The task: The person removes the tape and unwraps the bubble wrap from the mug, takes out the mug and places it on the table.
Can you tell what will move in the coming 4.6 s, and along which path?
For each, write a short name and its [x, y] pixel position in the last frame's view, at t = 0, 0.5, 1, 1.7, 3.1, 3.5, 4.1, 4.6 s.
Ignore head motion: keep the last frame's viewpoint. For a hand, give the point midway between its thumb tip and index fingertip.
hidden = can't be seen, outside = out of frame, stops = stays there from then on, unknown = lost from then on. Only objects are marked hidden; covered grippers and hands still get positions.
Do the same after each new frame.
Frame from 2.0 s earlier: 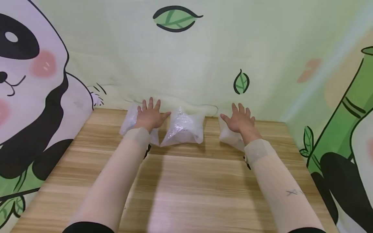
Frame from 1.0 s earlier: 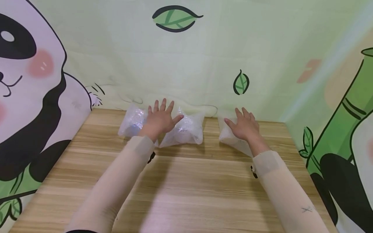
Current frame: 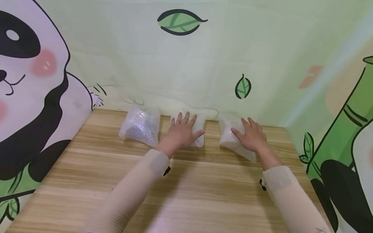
right hand: [231, 123] [233, 124] [236, 125] [239, 127] [237, 128] [236, 129] [237, 132] [240, 136]

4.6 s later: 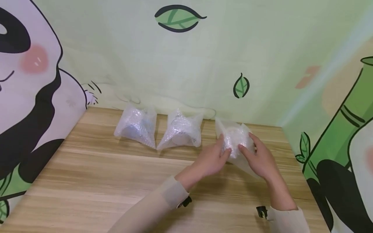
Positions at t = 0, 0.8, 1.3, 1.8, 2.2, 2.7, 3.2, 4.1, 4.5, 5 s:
bubble-wrapped mug: [236, 142] [232, 158] [230, 169] [224, 176] [215, 178] [201, 176] [195, 173] [197, 174] stops
left hand: [221, 139] [218, 152] [214, 163] [209, 171] [202, 175] [188, 173] [182, 169] [191, 175] [193, 175] [194, 171]
right hand: [238, 136] [235, 150] [232, 161] [227, 169] [219, 172] [205, 170] [199, 167] [201, 167] stops

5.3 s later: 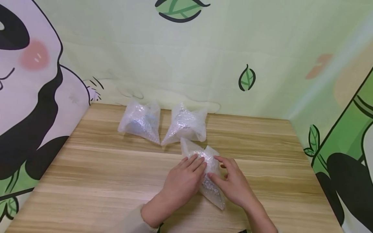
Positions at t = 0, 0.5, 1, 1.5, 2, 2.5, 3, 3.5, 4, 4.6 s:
left hand: [201, 164] [204, 161] [204, 162] [205, 161] [205, 162] [206, 162] [205, 162] [207, 160] stops

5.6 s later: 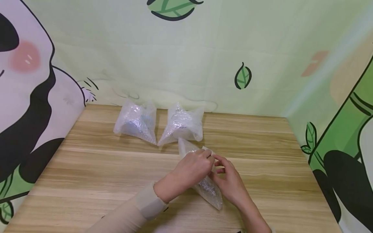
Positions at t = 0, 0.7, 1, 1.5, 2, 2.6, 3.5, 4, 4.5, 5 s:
left hand: [205, 159] [206, 158] [206, 157] [202, 157] [201, 157] [201, 159] [199, 153] [188, 149] [174, 147] [167, 147]
right hand: [206, 160] [206, 160] [206, 160] [205, 160] [205, 160] [204, 161] [201, 158] stops

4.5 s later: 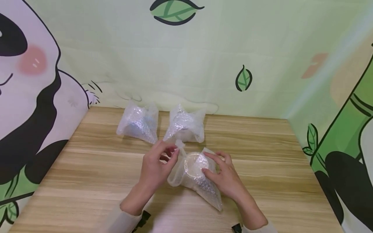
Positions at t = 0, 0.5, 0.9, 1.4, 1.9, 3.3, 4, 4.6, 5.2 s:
left hand: [176, 148] [169, 148] [162, 148] [154, 147] [149, 147] [140, 149] [156, 161] [170, 162] [165, 163]

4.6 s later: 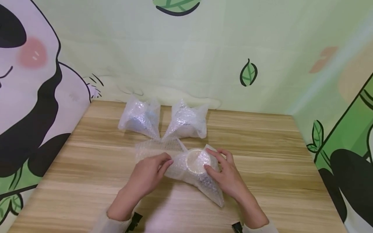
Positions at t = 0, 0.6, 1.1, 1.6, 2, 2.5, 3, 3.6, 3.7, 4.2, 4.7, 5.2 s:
left hand: [172, 158] [166, 159] [166, 160] [166, 159] [167, 158] [169, 155] [191, 156] [197, 158] stops
right hand: [202, 154] [202, 155] [202, 156] [202, 157] [202, 156] [202, 156] [202, 156] [203, 155] [203, 155] [200, 159] [209, 157] [222, 155]

